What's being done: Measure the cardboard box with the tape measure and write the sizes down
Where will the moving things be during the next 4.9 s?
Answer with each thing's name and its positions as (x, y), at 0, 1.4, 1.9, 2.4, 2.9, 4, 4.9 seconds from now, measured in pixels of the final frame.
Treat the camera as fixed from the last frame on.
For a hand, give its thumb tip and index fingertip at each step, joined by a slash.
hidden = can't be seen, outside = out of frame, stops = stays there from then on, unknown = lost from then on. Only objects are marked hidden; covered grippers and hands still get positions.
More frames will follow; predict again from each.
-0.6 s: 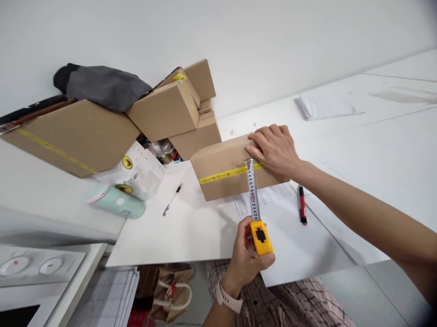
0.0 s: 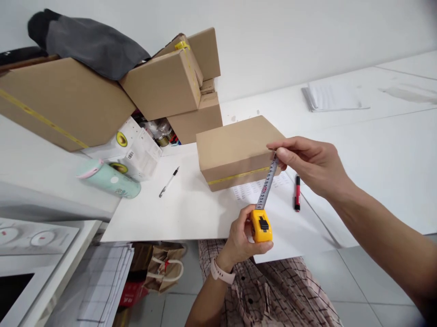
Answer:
yellow tape measure: (262, 226) (268, 235) (224, 186) (236, 139) stops
red and black pen: (297, 193) (321, 185) (282, 195) (286, 199) (277, 202) (271, 188) (270, 188)
left hand: (275, 247)/(259, 209) (281, 261)/(271, 215) (238, 207)/(213, 165) (239, 149)/(239, 129) (254, 235)/(251, 203) unknown
right hand: (279, 148)/(269, 143) (293, 190)/(287, 182) (263, 187)/(257, 198) (255, 194)/(259, 197) (252, 195)/(257, 195) (247, 189)/(257, 196) (248, 190)/(258, 196)

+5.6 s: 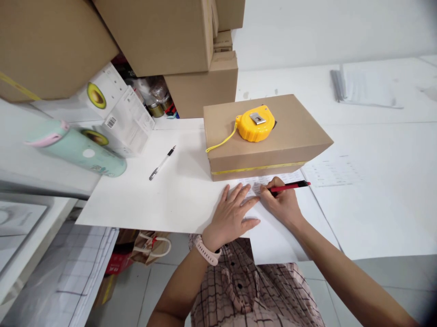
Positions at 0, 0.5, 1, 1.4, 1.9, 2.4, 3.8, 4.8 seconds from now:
yellow tape measure: (256, 124) (256, 124) (256, 124) (256, 124) (256, 124) (256, 124) (301, 160) (174, 134)
red and black pen: (287, 186) (288, 186) (289, 186) (289, 185) (291, 186) (333, 203) (365, 215) (365, 215)
right hand: (260, 186)/(269, 193) (261, 187)/(269, 193) (263, 186)/(270, 192) (263, 186)/(270, 192) (264, 186)/(270, 193) (314, 184)/(310, 178) (426, 135)/(346, 140) (297, 109)/(304, 113)

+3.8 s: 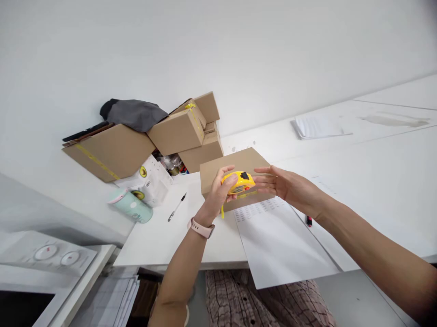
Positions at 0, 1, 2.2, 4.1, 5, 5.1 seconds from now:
yellow tape measure: (238, 183) (182, 183) (253, 214) (201, 223) (239, 217) (247, 223)
cardboard box with yellow tape stripe: (236, 178) (236, 178) (236, 178) (236, 178) (231, 166) (231, 165)
left hand: (237, 172)/(235, 167) (179, 175)/(182, 180) (245, 205)/(255, 205) (202, 217)/(195, 211) (239, 211)/(235, 200) (249, 218)/(245, 207)
right hand: (272, 163)/(256, 170) (252, 155)/(258, 156) unknown

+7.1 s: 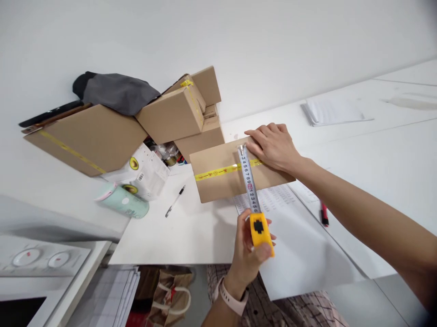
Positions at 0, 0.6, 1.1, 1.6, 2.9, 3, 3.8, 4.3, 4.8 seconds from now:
yellow tape measure: (261, 234) (273, 262) (271, 263) (265, 255) (223, 173) stops
red and black pen: (324, 213) (324, 213) (324, 213) (320, 207) (287, 204) stops
left hand: (271, 243)/(252, 212) (290, 292)/(271, 240) (296, 298)/(269, 235) (282, 277)/(256, 227) (278, 252)/(267, 222) (278, 249)/(269, 220) (276, 244)/(267, 220) stops
right hand: (248, 142)/(244, 134) (284, 168)/(270, 164) (285, 214)/(280, 214) (312, 198)/(316, 187) (262, 201)/(268, 209) (258, 205)/(265, 207) (259, 207)/(271, 214) stops

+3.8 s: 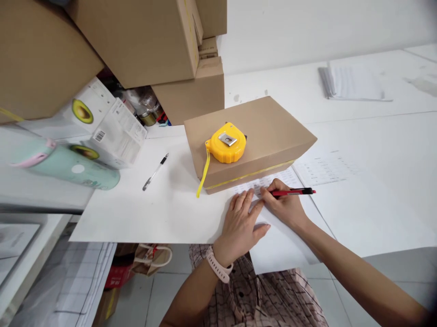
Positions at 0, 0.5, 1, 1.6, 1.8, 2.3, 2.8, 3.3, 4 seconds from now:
red and black pen: (290, 192) (290, 191) (292, 191) (293, 190) (293, 190) (295, 190) (295, 190) (340, 204) (373, 225)
right hand: (259, 188)/(271, 196) (259, 188)/(272, 197) (260, 187)/(271, 197) (262, 188)/(273, 197) (263, 188)/(273, 196) (265, 188)/(275, 196) (265, 188)/(275, 196) (325, 190)/(314, 180) (349, 193)/(335, 177)

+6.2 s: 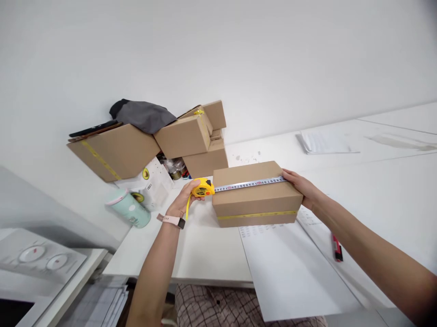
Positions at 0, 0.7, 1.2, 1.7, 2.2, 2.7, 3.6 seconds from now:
yellow tape measure: (203, 188) (194, 191) (199, 191) (199, 191) (274, 263) (283, 226) (212, 245)
left hand: (201, 180)/(206, 181) (191, 183)/(198, 183) (198, 182)/(204, 184) (199, 184)/(202, 185) (279, 263)/(272, 235) (283, 212)/(282, 212) (217, 245)/(206, 223)
right hand: (279, 172)/(276, 170) (276, 173)/(273, 170) (276, 171)/(268, 169) (275, 174)/(283, 182) (246, 158)/(248, 163) (238, 165)/(249, 168) (290, 165)/(280, 167)

